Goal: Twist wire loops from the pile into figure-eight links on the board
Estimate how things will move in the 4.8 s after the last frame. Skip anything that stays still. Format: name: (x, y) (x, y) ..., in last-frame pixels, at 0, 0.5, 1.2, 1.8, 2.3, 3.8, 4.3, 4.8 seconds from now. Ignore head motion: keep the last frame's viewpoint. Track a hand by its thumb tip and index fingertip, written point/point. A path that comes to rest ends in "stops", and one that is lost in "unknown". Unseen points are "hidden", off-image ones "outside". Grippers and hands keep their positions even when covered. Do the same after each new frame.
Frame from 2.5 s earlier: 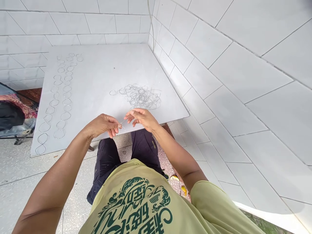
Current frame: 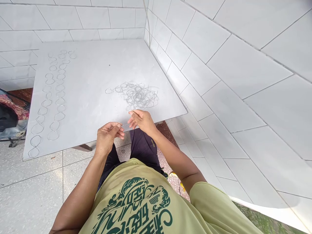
left hand: (123, 125)/(122, 127) (126, 126)/(125, 129) (126, 125)/(125, 127) (125, 124)/(124, 126) (129, 128)/(127, 130) (128, 128)/(126, 130) (126, 124)/(126, 127) (120, 120)/(125, 126)
right hand: (129, 113)/(128, 117) (131, 117)/(126, 116) (129, 117)/(123, 112) (129, 115)/(124, 112) (127, 118)/(125, 122) (128, 121)/(126, 125) (130, 118)/(127, 121) (128, 120)/(123, 120)

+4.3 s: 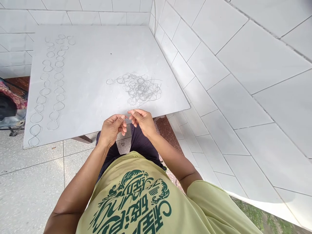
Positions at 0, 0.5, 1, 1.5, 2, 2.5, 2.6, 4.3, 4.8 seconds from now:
thin wire loop: (127, 118) (124, 117) (122, 118) (123, 121) (126, 121) (123, 121) (123, 121) (64, 79) (67, 71)
left hand: (127, 116)/(126, 120) (121, 112)/(126, 118) (118, 112)/(125, 117) (117, 114)/(123, 122) (125, 118)/(127, 123) (120, 115)/(124, 119) (120, 116)/(123, 119) (69, 80)/(65, 80) unknown
right hand: (131, 111)/(127, 114) (129, 112)/(124, 112) (129, 114)/(124, 117) (129, 118)/(123, 121) (128, 117)/(123, 120) (122, 112)/(126, 118) (121, 111)/(126, 118) (122, 110)/(124, 119) (124, 111)/(127, 121)

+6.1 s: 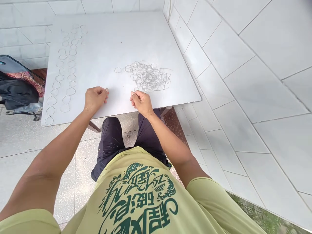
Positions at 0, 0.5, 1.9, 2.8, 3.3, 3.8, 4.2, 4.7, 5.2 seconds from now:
left hand: (107, 89)/(108, 95) (104, 86)/(107, 95) (105, 89)/(109, 96) (104, 92)/(108, 94) (105, 93)/(108, 95) (112, 92)/(113, 93) (138, 96)/(138, 93) (130, 102)/(131, 102) (134, 99)/(130, 100)
right hand: (130, 91)/(132, 101) (130, 91)/(132, 101) (133, 117)/(132, 120) (167, 77)/(167, 76) (172, 82)/(170, 85) (180, 77)/(176, 79) (168, 83)/(164, 79) (151, 91)/(152, 94) (148, 91)/(150, 95)

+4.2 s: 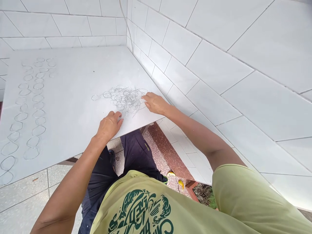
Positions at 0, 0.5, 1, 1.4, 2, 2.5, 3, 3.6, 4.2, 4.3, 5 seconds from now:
thin wire loop: hidden hidden hidden hidden hidden hidden (134, 106) (142, 93) (136, 104) (128, 111) (120, 124)
left hand: (121, 120)/(121, 117) (115, 128)/(116, 128) (118, 124)/(115, 126) (119, 120)/(113, 113) (117, 113)/(118, 113) (119, 112)/(116, 112) (117, 115)/(115, 114) (115, 108)/(114, 109) (127, 112)/(127, 110) (127, 113)/(127, 112) (120, 125)/(120, 121)
right hand: (146, 104)/(142, 101) (133, 113)/(135, 115) (131, 114)/(133, 118) (129, 117)/(132, 120) (129, 117)/(130, 118) (130, 114)/(132, 118) (137, 102)/(136, 107) (143, 88)/(146, 95) (142, 95)/(140, 100) (134, 104)/(133, 107) (123, 121)/(120, 121)

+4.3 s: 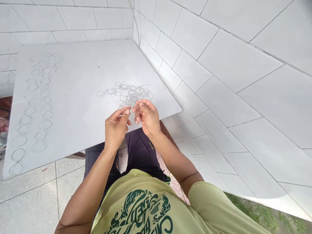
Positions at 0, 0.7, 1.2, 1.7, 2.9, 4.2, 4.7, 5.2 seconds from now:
thin wire loop: (132, 109) (124, 121) (121, 128) (122, 141) (113, 155) (112, 136) stops
left hand: (130, 110)/(131, 109) (123, 122)/(123, 119) (122, 124)/(122, 123) (126, 135)/(125, 136) (120, 149)/(119, 151) (116, 139)/(116, 135) (115, 139)/(116, 140) (118, 140)/(119, 142)
right hand: (139, 101)/(137, 104) (127, 118)/(123, 118) (125, 124)/(124, 127) (130, 123)/(126, 132) (130, 134)/(124, 146) (128, 128)/(123, 135) (122, 132)/(122, 140) (123, 133)/(122, 138)

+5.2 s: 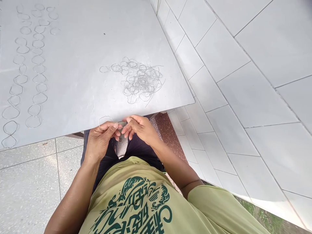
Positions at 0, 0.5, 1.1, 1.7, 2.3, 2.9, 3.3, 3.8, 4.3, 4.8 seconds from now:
thin wire loop: (112, 122) (112, 121) (114, 121) (117, 119) (117, 122) (120, 122) (119, 118) (118, 104) (117, 104) (118, 109)
left hand: (120, 125)/(121, 127) (118, 125)/(119, 123) (121, 124)/(120, 127) (122, 122)/(122, 124) (123, 122)/(124, 123) (112, 119)/(117, 117) (116, 114)/(121, 119) (110, 99)/(115, 106) (111, 97)/(115, 105) (113, 100)/(116, 107)
right hand: (126, 118)/(124, 124) (131, 114)/(127, 124) (130, 119)/(125, 130) (128, 120)/(124, 117) (131, 124)/(123, 118) (131, 118)/(124, 115) (130, 116)/(119, 112) (136, 96)/(128, 99) (141, 93)/(129, 100) (125, 100)/(123, 103)

